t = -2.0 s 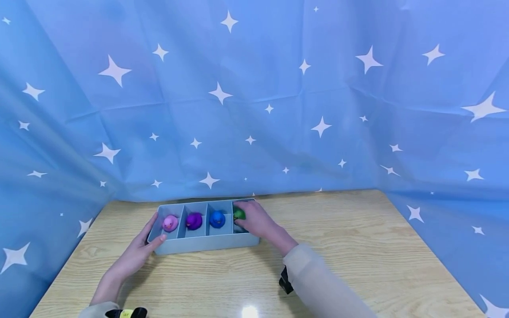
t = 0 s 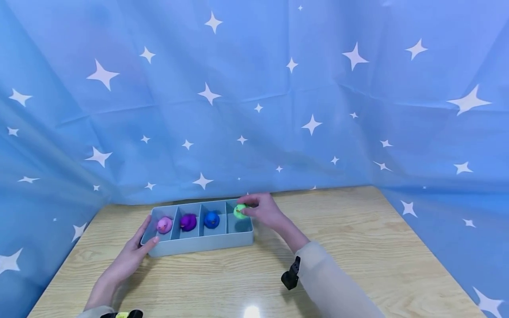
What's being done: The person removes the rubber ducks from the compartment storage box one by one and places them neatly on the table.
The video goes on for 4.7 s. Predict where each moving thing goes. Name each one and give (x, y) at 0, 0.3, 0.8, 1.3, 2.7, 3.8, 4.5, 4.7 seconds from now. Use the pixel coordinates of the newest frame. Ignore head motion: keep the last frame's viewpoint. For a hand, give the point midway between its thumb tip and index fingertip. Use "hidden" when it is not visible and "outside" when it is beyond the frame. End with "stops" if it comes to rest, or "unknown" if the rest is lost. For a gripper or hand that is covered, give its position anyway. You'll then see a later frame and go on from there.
green rubber duck: (240, 211) (243, 209) (261, 207) (266, 221) stops
right hand: (245, 208) (252, 205) (267, 204) (272, 218) (264, 203) (213, 213) stops

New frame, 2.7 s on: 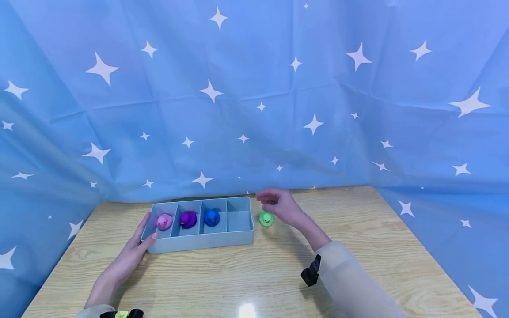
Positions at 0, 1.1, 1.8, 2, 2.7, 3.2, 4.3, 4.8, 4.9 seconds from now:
blue rubber duck: (212, 217) (212, 217) (211, 217) (211, 218) (211, 221) (210, 221) (248, 200) (275, 206) (280, 206)
right hand: (265, 202) (214, 212) (214, 212) (213, 213) (212, 220) (212, 218) (253, 197) (283, 204) (287, 205)

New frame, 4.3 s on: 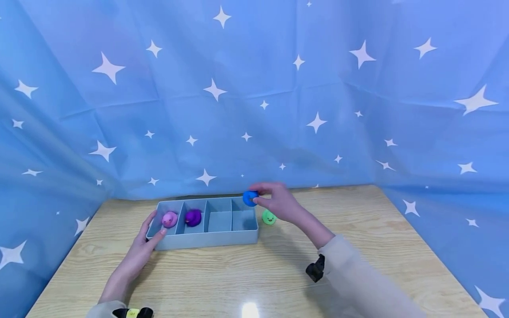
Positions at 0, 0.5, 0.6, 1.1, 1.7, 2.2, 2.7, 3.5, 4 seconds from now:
blue rubber duck: (251, 198) (278, 204) (282, 204) (290, 214) stops
right hand: (256, 195) (286, 202) (289, 203) (297, 212) (297, 214) (296, 214) (292, 208) (251, 196) (222, 201)

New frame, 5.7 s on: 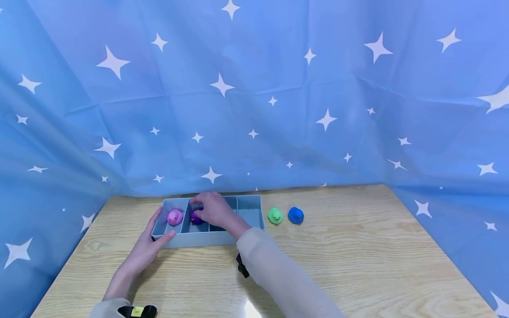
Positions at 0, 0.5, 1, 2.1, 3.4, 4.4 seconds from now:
purple rubber duck: (196, 216) (197, 216) (195, 216) (193, 219) (251, 203) (316, 209)
right hand: (197, 208) (196, 211) (197, 214) (195, 217) (257, 201) (325, 209)

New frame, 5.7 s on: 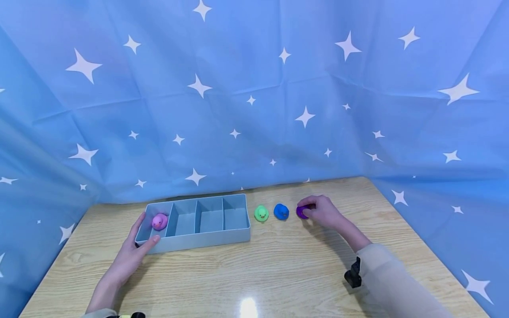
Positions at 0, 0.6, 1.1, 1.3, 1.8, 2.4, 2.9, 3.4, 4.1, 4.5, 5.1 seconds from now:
right hand: (308, 209) (308, 206) (308, 206) (307, 203) (291, 187) (245, 192) (208, 202) (180, 212) (159, 213) stops

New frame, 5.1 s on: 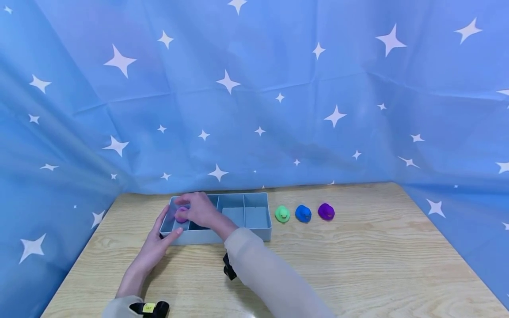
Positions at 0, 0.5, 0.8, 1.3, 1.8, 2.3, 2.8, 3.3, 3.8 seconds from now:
pink rubber duck: (181, 215) (180, 214) (180, 214) (179, 215) (179, 218) (178, 218) (176, 218) (178, 209) (190, 208)
right hand: (179, 209) (180, 212) (180, 215) (183, 218) (182, 219) (179, 218) (176, 216) (183, 207) (194, 205)

